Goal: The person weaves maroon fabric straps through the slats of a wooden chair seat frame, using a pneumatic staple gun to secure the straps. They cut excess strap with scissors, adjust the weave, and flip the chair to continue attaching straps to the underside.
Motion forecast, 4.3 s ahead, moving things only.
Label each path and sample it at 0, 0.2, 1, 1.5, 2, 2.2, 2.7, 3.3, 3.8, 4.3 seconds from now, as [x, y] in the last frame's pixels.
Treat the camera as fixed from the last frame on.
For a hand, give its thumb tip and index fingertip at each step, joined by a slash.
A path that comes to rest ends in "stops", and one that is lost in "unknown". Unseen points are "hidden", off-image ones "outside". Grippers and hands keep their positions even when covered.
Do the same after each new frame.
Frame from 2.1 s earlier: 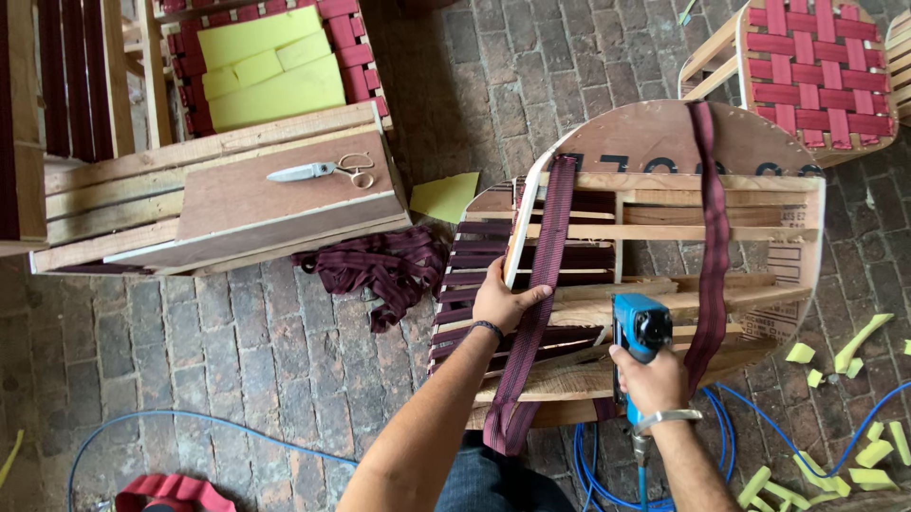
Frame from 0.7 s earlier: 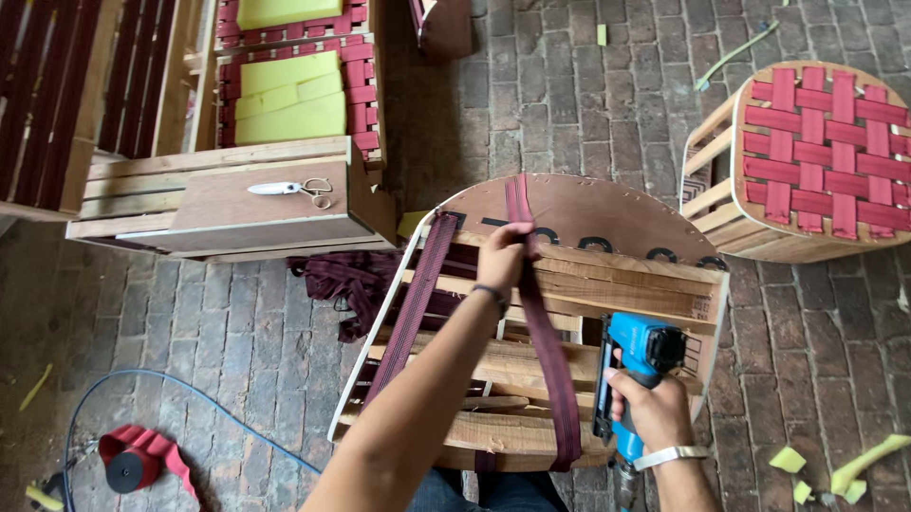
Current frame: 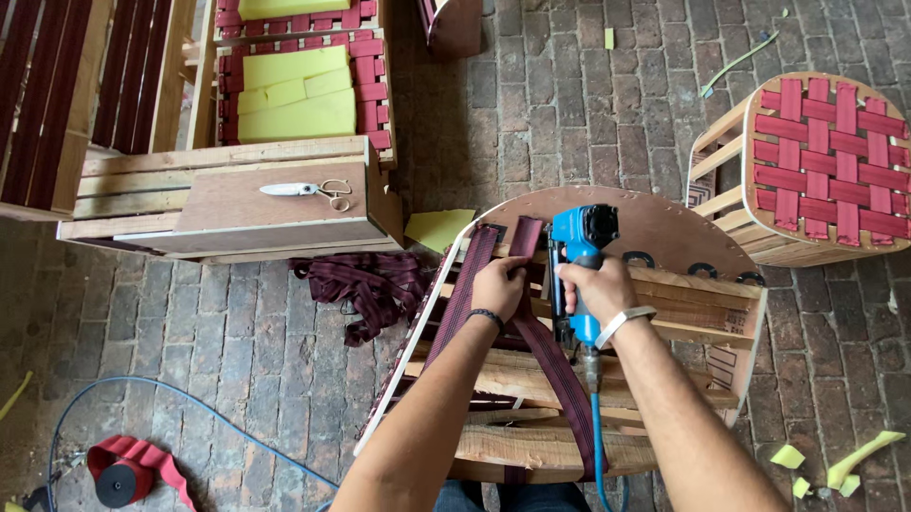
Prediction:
blue pneumatic staple gun: [581, 256] [570, 251] [565, 249] [555, 244] [605, 306] [596, 310] [555, 443] [560, 418] [555, 408] [482, 471]
curved slatted wooden chair frame: [576, 341] [569, 344] [569, 340] [573, 337] [579, 314] [582, 305] [557, 304] [593, 348] [596, 337] [602, 333]
maroon webbing strap: [541, 338] [537, 342] [539, 343] [542, 345] [530, 313] [519, 307] [471, 297] [521, 320] [521, 307] [523, 300]
left hand: [523, 270]/[524, 258] [524, 273]/[524, 262] [524, 277]/[526, 268] [527, 276]/[529, 267] [534, 324]/[546, 336] [519, 364]/[529, 386] [470, 361]/[478, 379] [466, 437]/[464, 452] [455, 435]/[450, 444] [463, 419]/[457, 414]
right hand: [558, 267]/[564, 273] [552, 263]/[551, 259] [545, 264]/[543, 262] [538, 258]/[541, 267] [578, 316]/[582, 309] [572, 324]/[574, 312] [534, 461]/[542, 475] [537, 417]/[543, 408] [533, 412]/[535, 415] [460, 488]/[470, 495]

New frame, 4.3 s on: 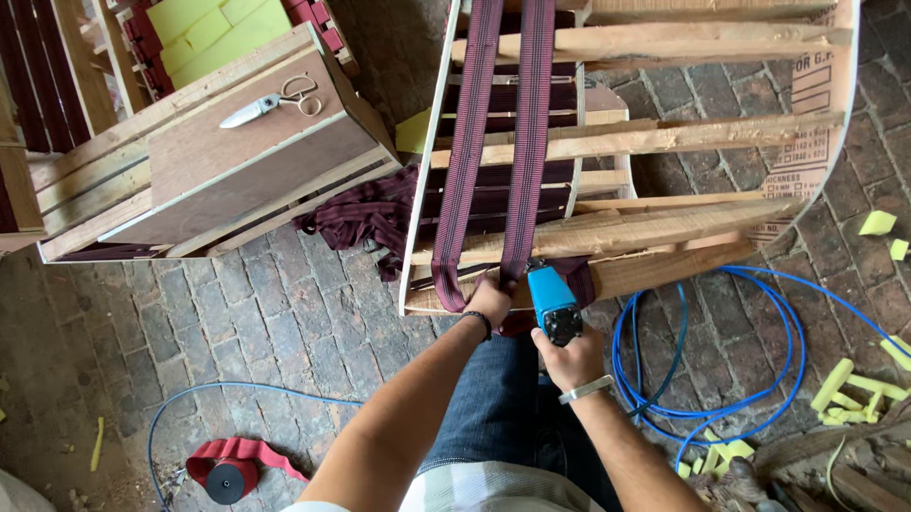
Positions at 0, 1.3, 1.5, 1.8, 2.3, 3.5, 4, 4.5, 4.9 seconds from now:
blue pneumatic staple gun: [554, 304] [533, 308] [540, 301] [572, 236] [564, 197] [576, 118] [569, 52] [552, 54] [632, 133]
curved slatted wooden chair frame: [633, 114] [642, 115] [630, 114] [609, 92] [609, 82] [604, 63] [593, 54] [596, 55] [607, 62]
maroon webbing strap: [531, 128] [542, 127] [539, 125] [519, 122] [521, 124] [520, 98] [512, 93] [512, 88] [519, 96]
left hand: [515, 282]/[508, 282] [527, 287]/[513, 284] [515, 276]/[517, 281] [478, 237]/[479, 231] [513, 124]/[507, 128] [517, 115]/[508, 129] [516, 110]/[505, 124] [523, 110]/[510, 124] [523, 115]/[515, 128]
right hand: [537, 329]/[550, 333] [522, 323]/[531, 312] [523, 321]/[537, 316] [547, 264]/[559, 273] [539, 224]/[544, 240] [544, 141]/[555, 143] [542, 74]/[548, 83] [528, 76]/[531, 84] [597, 150]/[601, 163]

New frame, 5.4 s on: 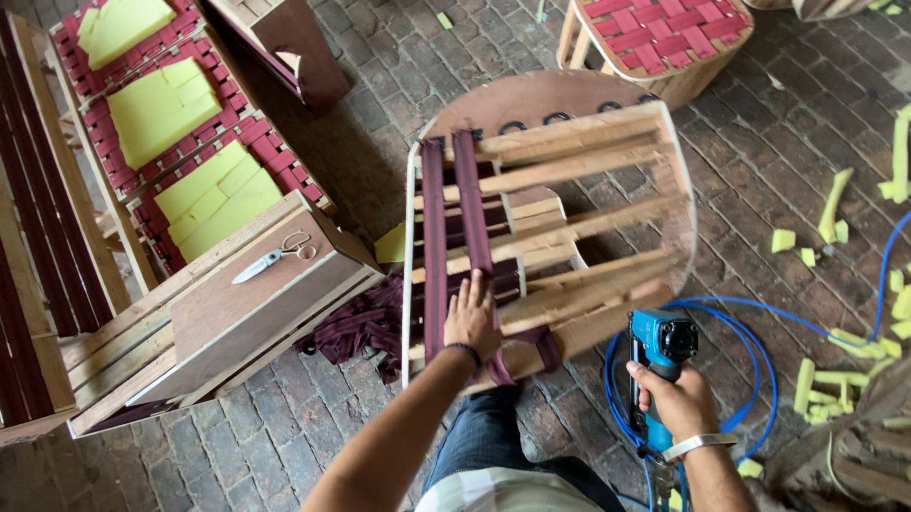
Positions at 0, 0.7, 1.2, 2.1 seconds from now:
blue pneumatic staple gun: [658, 358] outside outside hidden
curved slatted wooden chair frame: [545, 228] [550, 304] [550, 304] [545, 232]
maroon webbing strap: [477, 249] [493, 316] [493, 316] [472, 247]
left hand: [496, 327]/[489, 277] [624, 471]/[626, 450] [607, 491]/[602, 474] [477, 349]/[467, 340]
right hand: [632, 365]/[640, 378] outside outside [551, 353]/[549, 305]

